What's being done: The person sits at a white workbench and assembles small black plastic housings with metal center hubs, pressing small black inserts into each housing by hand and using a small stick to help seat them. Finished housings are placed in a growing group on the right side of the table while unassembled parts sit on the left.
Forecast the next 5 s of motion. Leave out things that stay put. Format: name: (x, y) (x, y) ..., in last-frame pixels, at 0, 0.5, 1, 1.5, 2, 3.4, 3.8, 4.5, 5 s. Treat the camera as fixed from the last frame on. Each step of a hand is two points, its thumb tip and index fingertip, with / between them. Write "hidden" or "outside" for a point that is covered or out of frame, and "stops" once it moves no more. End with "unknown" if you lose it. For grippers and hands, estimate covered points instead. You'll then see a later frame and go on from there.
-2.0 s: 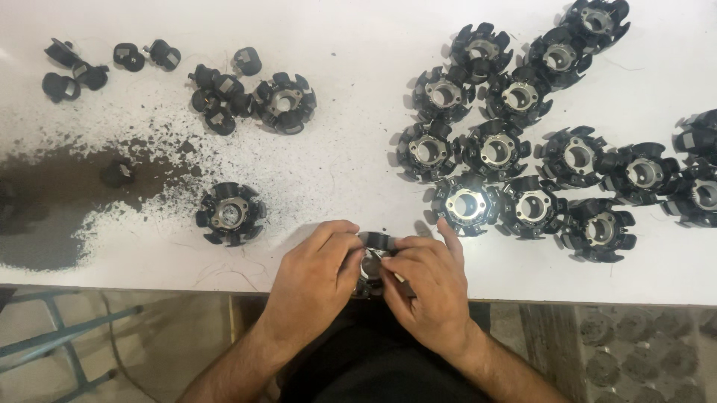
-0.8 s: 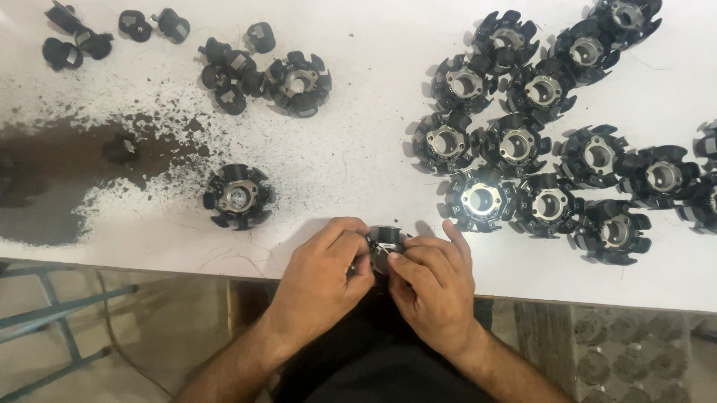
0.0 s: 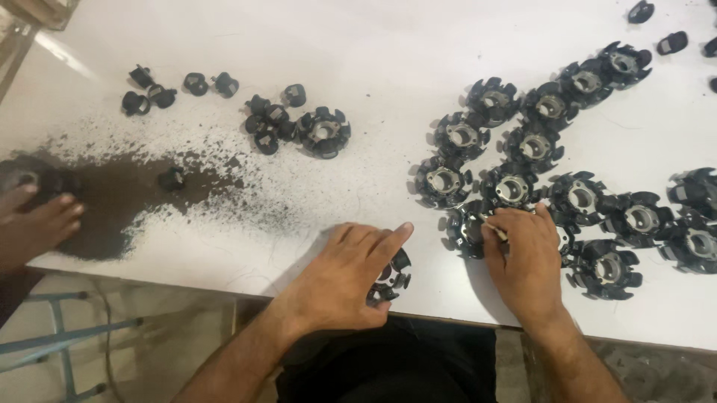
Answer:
small flat stick tool: (496, 231) (421, 298) (415, 298) (417, 299) (422, 297) (424, 299) (421, 301) (422, 302) (405, 285)
left hand: (383, 306)/(403, 222) (389, 287)/(386, 262) (387, 287)/(386, 272) (388, 280)/(381, 277) (392, 283)/(386, 276) (392, 282)/(385, 279) (393, 286)/(386, 278) stops
right hand: (486, 232)/(492, 223) (415, 301)/(427, 291) (406, 295)/(414, 284) (407, 295)/(413, 283) (414, 296)/(423, 286) (413, 298)/(422, 289) (411, 301)/(418, 291) (411, 302)/(419, 291) (407, 294)/(413, 289)

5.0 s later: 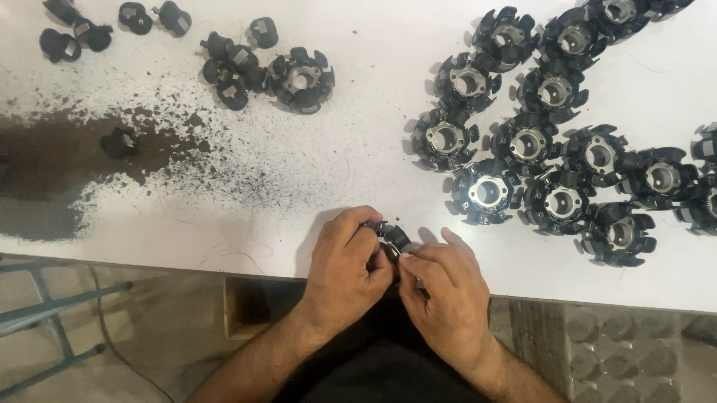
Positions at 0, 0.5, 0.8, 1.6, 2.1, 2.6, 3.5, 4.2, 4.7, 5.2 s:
small flat stick tool: (399, 254) (414, 253) (415, 251) (394, 255) (393, 254) (464, 241) (426, 262) (434, 240) (426, 242) (423, 268)
black housing with metal hub: (384, 251) (382, 252) (385, 253) (390, 258) (388, 257) (441, 233) (472, 204) stops
black housing with metal hub: (301, 79) (301, 79) (301, 79) (301, 79) (301, 79) (301, 79) (387, 244) (394, 239) (387, 248) (396, 249)
left hand: (380, 253)/(375, 246) (382, 252)/(369, 233) (373, 250)/(366, 231) (373, 253)/(372, 242) (367, 264)/(369, 249) (326, 132)/(303, 59) (377, 253)/(367, 246) (392, 251)/(379, 242) (350, 282)/(341, 258) (393, 258)/(389, 238)
right hand: (401, 263)/(407, 259) (407, 252)/(414, 243) (406, 253)/(414, 244) (395, 268)/(402, 260) (392, 266)/(399, 260) (449, 235)/(456, 230) (417, 261)/(426, 254) (423, 240)/(430, 231) (415, 241)/(421, 229) (412, 265)/(423, 255)

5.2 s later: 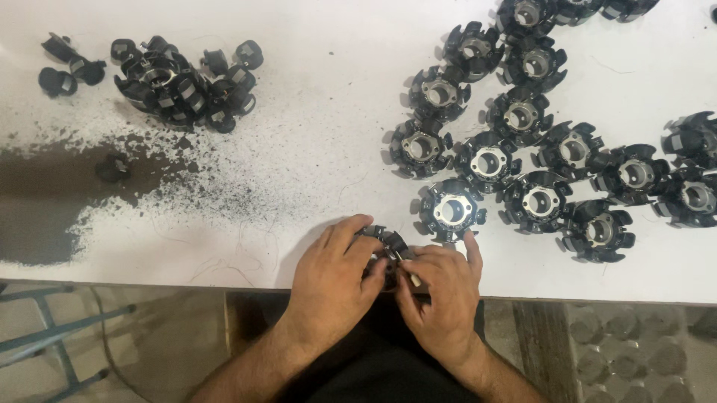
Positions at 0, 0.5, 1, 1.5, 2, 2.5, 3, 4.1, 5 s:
small flat stick tool: (410, 274) (414, 278) (409, 273) (411, 273) (417, 264) (414, 261) (412, 255) (389, 266) (504, 198)
black housing with metal hub: (382, 257) (378, 257) (381, 257) (382, 257) (378, 260) (376, 259) (378, 260) (383, 268) (475, 180)
left hand: (380, 266)/(375, 247) (382, 269)/(380, 257) (376, 257)/(372, 250) (378, 257)/(376, 250) (374, 247)/(372, 234) (365, 246)/(364, 232) (365, 266)/(370, 252) (366, 271)/(365, 260) (210, 72)/(164, 59)
right hand: (400, 272)/(408, 262) (400, 269)/(405, 260) (400, 271)/(406, 262) (402, 270)/(404, 260) (408, 260)/(413, 251) (403, 259)/(408, 251) (399, 254)/(405, 245) (389, 277)/(393, 274) (505, 211)/(516, 204)

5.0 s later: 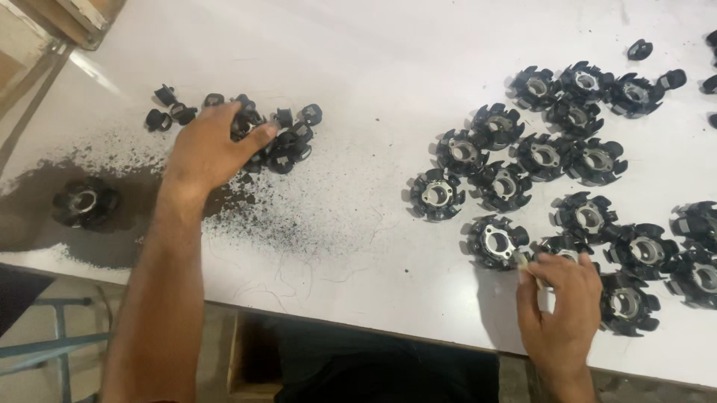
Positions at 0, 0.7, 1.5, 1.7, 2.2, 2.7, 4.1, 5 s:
small flat stick tool: (523, 261) (487, 303) (437, 322) (436, 322) (442, 319) (440, 325) (440, 308) (422, 305)
black housing with metal hub: (239, 125) (396, 301) (414, 299) (414, 299) (414, 298) (413, 300) (410, 300) (413, 304)
left hand: (281, 128)/(243, 114) (401, 332)/(420, 246) (410, 305)/(409, 290) (408, 305)/(408, 292) (411, 301)/(405, 298) (411, 301)/(408, 294) (395, 296)/(400, 283) (394, 298)/(397, 281)
right hand: (524, 274)/(534, 267) (488, 317)/(501, 310) (429, 321)/(437, 312) (427, 320)/(435, 311) (430, 318)/(438, 303) (429, 319)/(436, 309) (430, 306)/(438, 294) (420, 316)/(426, 308)

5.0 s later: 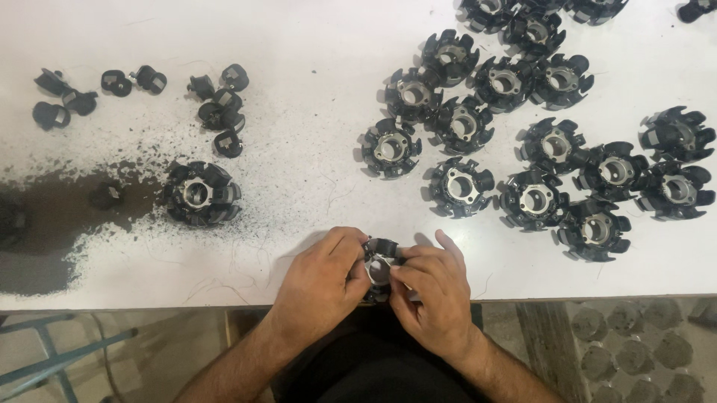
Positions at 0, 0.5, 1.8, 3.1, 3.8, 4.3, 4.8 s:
small flat stick tool: (391, 266) (388, 257) (448, 266) (415, 301) (416, 299) (423, 276) (411, 272)
black housing with metal hub: (379, 270) (382, 268) (482, 169) stops
black housing with metal hub: (198, 193) (198, 193) (375, 269) (382, 275) (383, 272) (376, 273) (375, 271)
left hand: (360, 266)/(361, 248) (368, 272)/(367, 254) (400, 299)/(387, 247) (389, 285)/(380, 272) (376, 275)/(375, 267) (367, 273)/(354, 262) (371, 270)/(362, 249)
right hand: (391, 278)/(394, 270) (400, 274)/(394, 264) (448, 278)/(461, 268) (399, 291)/(404, 280) (401, 286)/(405, 279) (417, 279)/(423, 272) (402, 269)/(410, 260)

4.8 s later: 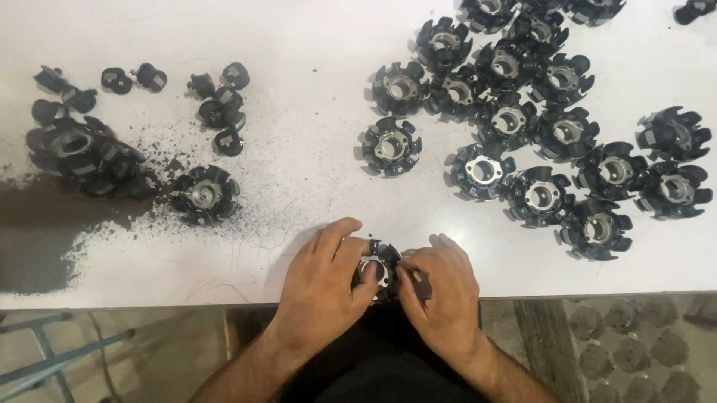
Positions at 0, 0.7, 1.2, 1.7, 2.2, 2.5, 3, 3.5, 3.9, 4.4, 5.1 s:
small flat stick tool: (411, 272) (410, 268) (398, 279) (395, 281) (395, 258) (513, 216) (527, 253) (412, 271) (403, 274) (404, 284) (404, 282)
black housing with metal hub: (375, 271) (372, 267) (378, 271) (377, 272) (386, 271) (489, 221) (508, 219) stops
black housing with metal hub: (205, 195) (205, 195) (205, 195) (205, 195) (205, 195) (205, 195) (310, 232) (372, 261) (378, 269) stops
left hand: (371, 269)/(362, 249) (363, 257)/(363, 243) (362, 261)/(362, 247) (356, 268)/(354, 255) (366, 286)/(365, 274) (240, 227)/(164, 159) (335, 269)/(299, 190) (376, 272)/(378, 248) (377, 277)/(374, 251) (378, 270)/(375, 254) (375, 270)/(370, 266)
right hand: (401, 269)/(410, 260) (398, 265)/(404, 254) (391, 283)/(397, 272) (387, 282)/(393, 273) (401, 270)/(404, 262) (501, 213)/(513, 208) (521, 254)/(542, 255) (418, 285)/(427, 277) (400, 285)/(406, 273) (394, 284)/(401, 271) (395, 282)/(401, 270)

